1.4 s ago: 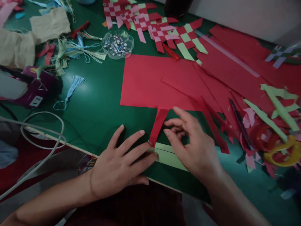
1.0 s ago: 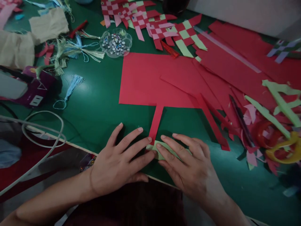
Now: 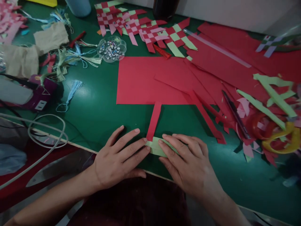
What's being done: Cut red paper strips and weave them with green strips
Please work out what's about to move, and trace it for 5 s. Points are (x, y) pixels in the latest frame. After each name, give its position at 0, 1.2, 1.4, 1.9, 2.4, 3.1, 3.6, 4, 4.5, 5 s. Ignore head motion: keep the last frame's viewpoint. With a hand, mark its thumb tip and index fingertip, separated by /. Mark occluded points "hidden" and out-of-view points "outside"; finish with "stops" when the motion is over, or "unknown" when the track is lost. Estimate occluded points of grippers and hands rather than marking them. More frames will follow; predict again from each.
long folded red paper strip: (207, 117) (207, 117) (207, 117) (207, 117) (207, 117) (197, 102) (180, 141) (193, 134) (192, 142) (195, 132)
left hand: (148, 172)/(149, 149) (147, 172)/(148, 148) (148, 165)/(148, 150) (150, 148)/(153, 141) (150, 147)/(150, 144) (149, 145)/(151, 145) (150, 149)/(151, 145) (150, 150)/(152, 145) (152, 150)/(152, 146) (148, 146)/(155, 143)
right hand: (162, 153)/(159, 144) (161, 154)/(155, 149) (162, 154)/(156, 148) (170, 158)/(163, 150) (199, 163)/(193, 153) (200, 105)/(198, 107) (203, 149)/(190, 147) (208, 147)/(201, 142) (209, 155)/(200, 151) (215, 138)/(206, 130)

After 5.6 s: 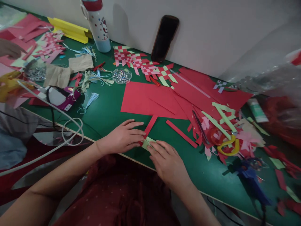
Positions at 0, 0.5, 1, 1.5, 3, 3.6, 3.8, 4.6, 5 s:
bunch of light green paper strips: (149, 144) (151, 144) (150, 144) (159, 150) (159, 150) (161, 150) (159, 150) (161, 152) (160, 153)
left hand: (140, 144)/(144, 142) (136, 142)/(140, 142) (137, 155)/(142, 145) (143, 146)/(142, 145) (143, 142)/(145, 140) (143, 142)/(146, 142) (142, 141)/(145, 142) (145, 151)/(144, 144) (144, 145)/(144, 144)
right hand: (152, 155)/(147, 147) (148, 151)/(144, 143) (149, 150)/(143, 141) (173, 140)/(171, 133) (167, 155)/(168, 154) (185, 152)/(185, 145) (174, 159)/(171, 157) (168, 160)/(169, 158) (180, 152)/(179, 144)

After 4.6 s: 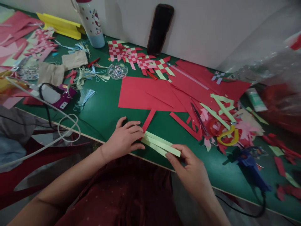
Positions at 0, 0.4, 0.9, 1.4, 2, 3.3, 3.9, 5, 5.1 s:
long folded red paper strip: (184, 125) (184, 125) (179, 122) (173, 149) (150, 140) (154, 145) (148, 160) (146, 152) (150, 150)
bunch of light green paper strips: (160, 145) (159, 146) (159, 144) (157, 145) (155, 136) (161, 140) (158, 145) (149, 136) (149, 136)
left hand: (145, 145)/(143, 138) (143, 140)/(143, 139) (142, 138)/(141, 140) (142, 138)/(143, 139) (145, 142)/(143, 138) (143, 141)/(145, 138) (141, 139)/(145, 136) (138, 138)/(145, 134) (138, 140)/(145, 135)
right hand: (168, 152)/(169, 150) (179, 143)/(178, 136) (183, 126)/(182, 124) (183, 141)/(176, 141) (156, 141)/(149, 140) (146, 152)/(151, 146) (151, 156)/(145, 151) (149, 144)/(145, 142) (148, 143)/(147, 141)

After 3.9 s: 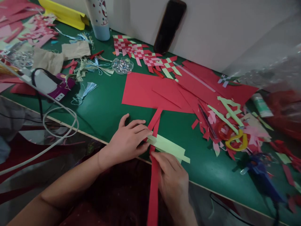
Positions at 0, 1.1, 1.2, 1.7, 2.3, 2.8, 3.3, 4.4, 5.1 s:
long folded red paper strip: (155, 164) (152, 154) (156, 152) (165, 141) (166, 149) (171, 144) (161, 128) (160, 132) (162, 133)
bunch of light green paper strips: (167, 148) (157, 138) (157, 138) (160, 142) (164, 142) (165, 142) (167, 143) (168, 143) (163, 143)
right hand: (158, 159)/(151, 154) (156, 146)/(152, 144) (155, 144)/(153, 142) (165, 146)/(161, 141) (172, 147)/(172, 151) (167, 119)/(163, 119) (171, 122)/(173, 115) (177, 123)/(173, 121) (171, 137)/(164, 134)

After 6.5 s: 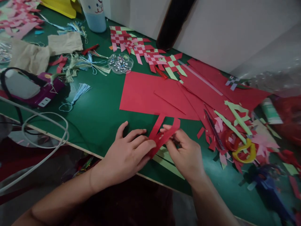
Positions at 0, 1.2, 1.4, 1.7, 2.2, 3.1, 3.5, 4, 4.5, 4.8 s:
long folded red paper strip: (165, 137) (168, 177) (171, 170) (164, 136) (171, 159) (162, 142) (162, 147) (163, 146) (167, 150) (172, 153)
bunch of light green paper strips: (166, 159) (165, 157) (163, 154) (164, 159) (158, 153) (163, 154) (164, 157) (166, 158) (162, 158) (163, 159)
left hand: (149, 152)/(153, 146) (148, 152)/(151, 147) (148, 151)/(151, 148) (148, 152)/(150, 148) (147, 151)/(150, 148) (148, 152)/(150, 148) (147, 152)/(150, 149) (147, 151)/(151, 150) stops
right hand: (168, 136)/(163, 126) (162, 157)/(157, 156) (162, 155)/(159, 150) (162, 148)/(163, 143) (164, 154)/(162, 151) (156, 149)/(156, 149) (158, 151)/(155, 150) (160, 153)/(157, 153) (169, 158)/(165, 157) (172, 161)/(169, 161)

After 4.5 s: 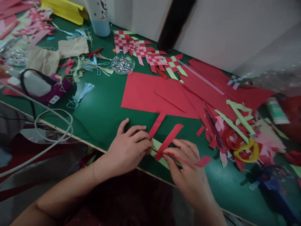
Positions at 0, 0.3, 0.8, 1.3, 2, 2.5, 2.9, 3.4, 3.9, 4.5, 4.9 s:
long folded red paper strip: (166, 146) (170, 149) (173, 152) (179, 154) (194, 169) (192, 172) (192, 167) (189, 166) (186, 175) (168, 168) (169, 175)
bunch of light green paper strips: (161, 153) (162, 154) (163, 155) (164, 155) (166, 160) (169, 161) (168, 159) (168, 159) (168, 160) (167, 156) (168, 158)
right hand: (167, 154)/(164, 153) (171, 157)/(168, 157) (173, 158)/(170, 158) (175, 159)/(171, 160) (195, 175)/(190, 174) (195, 181)/(191, 178) (194, 175)/(191, 174) (196, 176)/(192, 177) (191, 185)/(188, 188) (174, 174)/(167, 172) (174, 189)/(170, 188)

